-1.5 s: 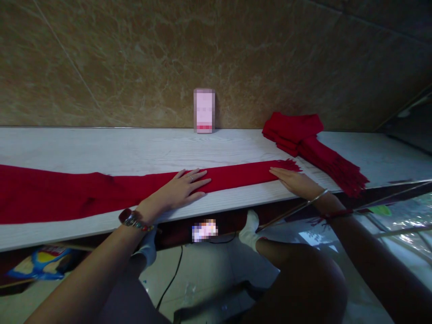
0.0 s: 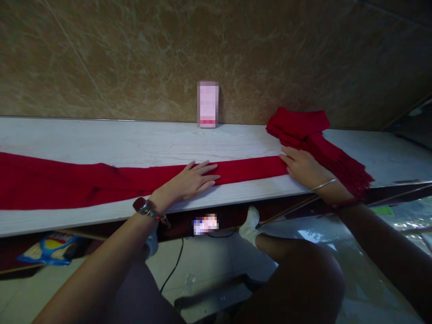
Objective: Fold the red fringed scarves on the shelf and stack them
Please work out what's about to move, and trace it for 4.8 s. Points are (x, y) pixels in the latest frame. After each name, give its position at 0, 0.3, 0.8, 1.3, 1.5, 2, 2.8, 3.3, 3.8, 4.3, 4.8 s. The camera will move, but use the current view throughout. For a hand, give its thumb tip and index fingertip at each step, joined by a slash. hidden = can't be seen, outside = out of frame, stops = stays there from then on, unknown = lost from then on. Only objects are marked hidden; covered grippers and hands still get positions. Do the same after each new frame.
long red fringed scarf: (147, 180) (147, 180) (147, 180) (142, 183) (142, 183) (148, 177) (148, 177) (148, 177) (139, 167) stops
left hand: (215, 183)/(220, 179) (220, 188)/(224, 176) (220, 187)/(224, 176) (221, 187)/(223, 175) (221, 187)/(224, 176) (221, 188)/(224, 175) (151, 187)/(155, 170) (144, 185)/(150, 168) (106, 171)/(115, 162) (90, 176)/(98, 171) (73, 173)/(84, 174)
right hand: (283, 164)/(272, 159) (231, 175)/(223, 164) (286, 154)/(281, 151) (289, 161)/(290, 163) (288, 155)/(289, 154) (270, 161)/(267, 155) (203, 185)/(196, 172) (206, 185)/(197, 173) (216, 180)/(209, 169) (201, 176)/(190, 176) (200, 175)/(191, 176)

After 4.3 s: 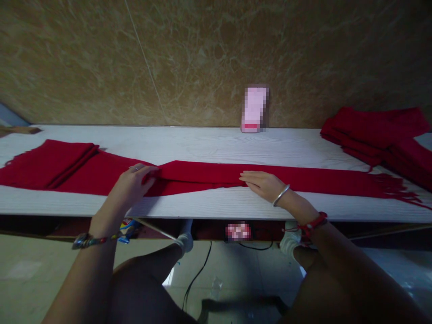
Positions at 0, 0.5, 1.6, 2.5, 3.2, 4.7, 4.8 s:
long red fringed scarf: (198, 175) (200, 175) (201, 176) (203, 177) (205, 175) (210, 175) (212, 175)
left hand: (154, 175)/(158, 170) (143, 171)/(149, 172) (162, 184)/(171, 175) (162, 188)/(171, 185) (208, 199)/(212, 185) (199, 177)/(210, 171) (195, 175)/(210, 170)
right hand: (246, 182)/(234, 181) (246, 182)/(236, 182) (248, 184)/(231, 183) (249, 184)/(230, 181) (246, 184)/(229, 182) (256, 181)/(236, 177) (258, 180)/(238, 176)

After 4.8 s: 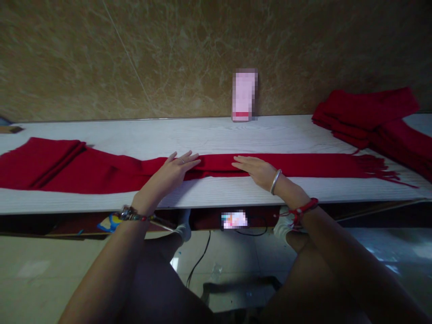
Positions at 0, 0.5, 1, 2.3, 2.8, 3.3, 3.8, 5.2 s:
long red fringed scarf: (201, 166) (201, 166) (197, 165) (197, 165) (198, 165) (198, 165) (201, 165) (213, 161)
left hand: (185, 167)/(201, 161) (177, 174)/(199, 166) (205, 174)/(216, 162) (218, 168)/(216, 168) (255, 168)/(259, 159) (253, 167)/(256, 160) (286, 159)/(287, 153) (297, 158)/(299, 155)
right hand: (248, 168)/(228, 166) (253, 172)/(228, 172) (248, 175)/(233, 170) (285, 165)/(278, 155) (314, 162)/(307, 153) (311, 160)/(300, 152) (302, 173)/(285, 168) (323, 175)/(298, 169)

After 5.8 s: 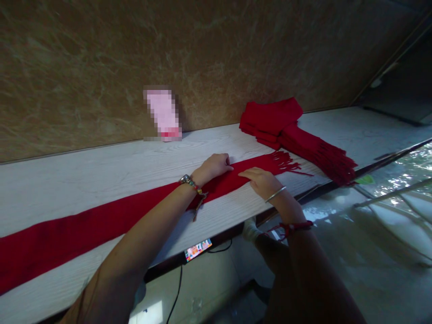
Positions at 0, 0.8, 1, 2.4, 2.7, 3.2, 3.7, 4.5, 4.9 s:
long red fringed scarf: (121, 214) (122, 216) (120, 216) (118, 219) (92, 234) (74, 249) (77, 249) (112, 239) (118, 235)
left hand: (229, 169)/(228, 166) (233, 184)/(231, 182) (235, 182)/(231, 182) (230, 154)/(234, 153) (229, 136)/(226, 130) (233, 138)/(227, 135) (229, 177)/(222, 168) (199, 179)/(195, 179) (195, 179)/(182, 181)
right hand: (253, 181)/(235, 179) (247, 180)/(239, 174) (247, 176)/(236, 174) (247, 173)/(236, 171) (252, 166)/(235, 163) (239, 159)/(237, 143) (237, 169)/(232, 161) (241, 162)/(239, 163) (246, 167)/(246, 170)

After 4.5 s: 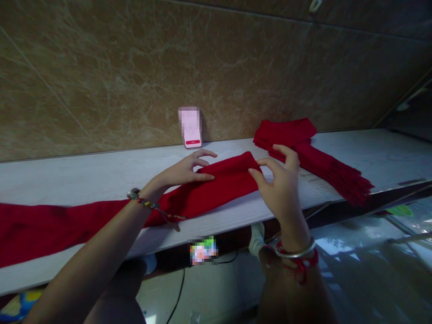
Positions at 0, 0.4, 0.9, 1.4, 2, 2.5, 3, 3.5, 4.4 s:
long red fringed scarf: (152, 212) (156, 211) (144, 199) (146, 201) (139, 202) (133, 199) (139, 203) (139, 202) (139, 199)
left hand: (217, 180)/(212, 180) (214, 178)/(203, 179) (225, 180)/(219, 180) (223, 199)/(222, 178) (215, 201)/(216, 182) (213, 185)/(217, 183) (224, 193)/(224, 182) (221, 185)/(223, 187) (213, 188)/(221, 187)
right hand: (252, 168)/(251, 169) (256, 172)/(257, 175) (252, 178)/(251, 180) (252, 176)/(251, 179) (245, 185)/(237, 179) (240, 193)/(232, 190) (238, 182)/(234, 186) (242, 189)/(239, 189) (245, 193)/(237, 194)

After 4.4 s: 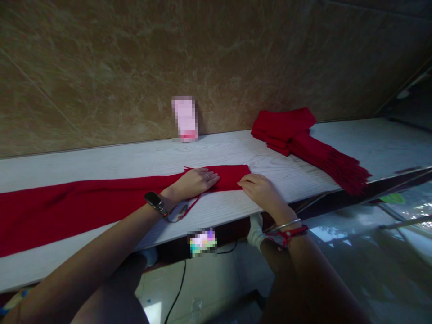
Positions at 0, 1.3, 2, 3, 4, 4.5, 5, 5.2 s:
long red fringed scarf: (134, 193) (134, 200) (129, 202) stops
left hand: (210, 181)/(218, 180) (222, 190)/(218, 171) (204, 192)/(211, 176) (205, 189)/(204, 191) (191, 189)/(201, 186) (212, 189)/(213, 186) (192, 189)/(199, 185) (185, 193)/(192, 187)
right hand: (242, 184)/(234, 186) (243, 178)/(236, 169) (229, 185)/(222, 175) (230, 185)/(223, 176) stops

